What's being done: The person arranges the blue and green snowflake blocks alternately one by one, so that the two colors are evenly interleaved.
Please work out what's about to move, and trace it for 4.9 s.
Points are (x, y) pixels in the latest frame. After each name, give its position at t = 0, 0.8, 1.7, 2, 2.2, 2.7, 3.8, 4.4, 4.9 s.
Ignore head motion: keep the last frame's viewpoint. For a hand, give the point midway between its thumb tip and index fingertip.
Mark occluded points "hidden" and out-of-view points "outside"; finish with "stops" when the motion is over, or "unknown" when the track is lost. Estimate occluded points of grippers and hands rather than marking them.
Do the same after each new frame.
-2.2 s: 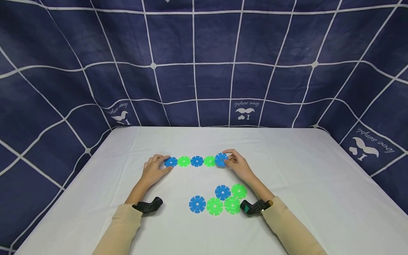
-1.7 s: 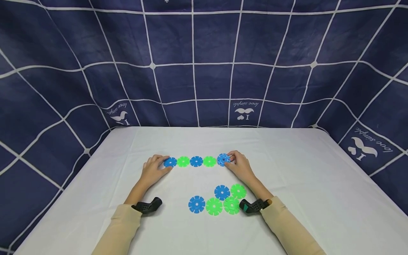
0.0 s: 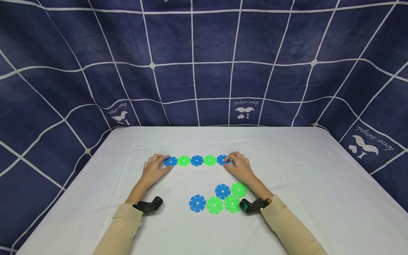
green snowflake block: (215, 205) (215, 205) (215, 205) (215, 205) (215, 205) (214, 205) (215, 202) (228, 169) (236, 157)
right hand: (222, 165) (222, 166) (211, 175) (207, 188) (207, 198) (209, 207) (209, 203) (223, 167) (235, 156)

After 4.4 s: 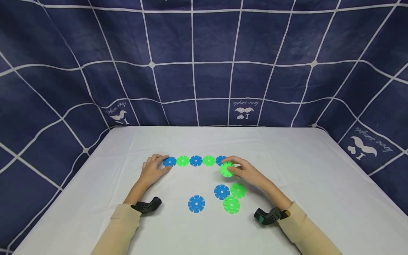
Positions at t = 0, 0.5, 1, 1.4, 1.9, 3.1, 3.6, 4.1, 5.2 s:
green snowflake block: (228, 169) (236, 158) (238, 157) (236, 160) stops
right hand: (222, 167) (235, 157) (239, 158) (237, 161) (237, 161) (239, 161) (232, 170) (222, 187) (221, 192)

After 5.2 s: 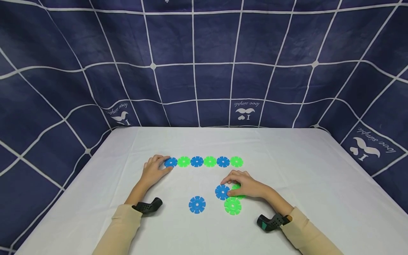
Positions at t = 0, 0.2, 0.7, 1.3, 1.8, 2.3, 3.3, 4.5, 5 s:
blue snowflake block: (222, 192) (223, 192) (224, 191) (227, 188) (239, 171) (248, 161) stops
right hand: (222, 193) (222, 192) (224, 191) (228, 186) (240, 168) (251, 159) (251, 162) (249, 165) (249, 164)

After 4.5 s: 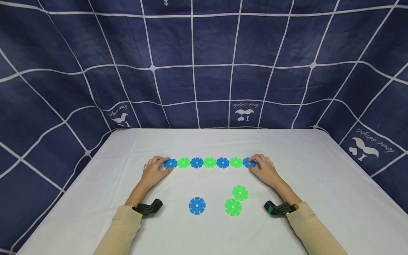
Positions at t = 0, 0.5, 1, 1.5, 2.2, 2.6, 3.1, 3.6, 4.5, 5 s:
green snowflake block: (240, 193) (240, 193) (240, 193) (240, 193) (240, 193) (240, 192) (240, 192) (242, 190) (262, 163) (264, 160)
right hand: (248, 166) (248, 165) (245, 169) (238, 182) (236, 190) (236, 192) (237, 193) (240, 191) (261, 161) (266, 160)

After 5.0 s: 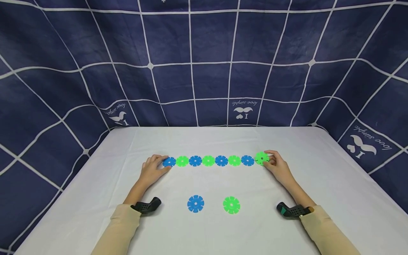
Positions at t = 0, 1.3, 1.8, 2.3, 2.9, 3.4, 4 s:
right hand: (264, 158) (262, 163) (262, 163) (249, 164) (220, 189) (199, 199) (186, 205)

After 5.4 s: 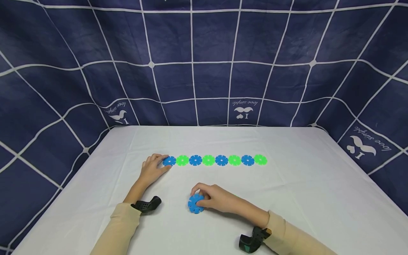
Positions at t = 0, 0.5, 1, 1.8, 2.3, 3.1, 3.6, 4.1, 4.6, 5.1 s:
blue snowflake block: (196, 203) (217, 185) (247, 160) (274, 156) stops
right hand: (191, 203) (213, 183) (245, 158) (275, 154) (276, 157) (276, 157) (275, 157) (275, 157) (275, 156) (264, 155)

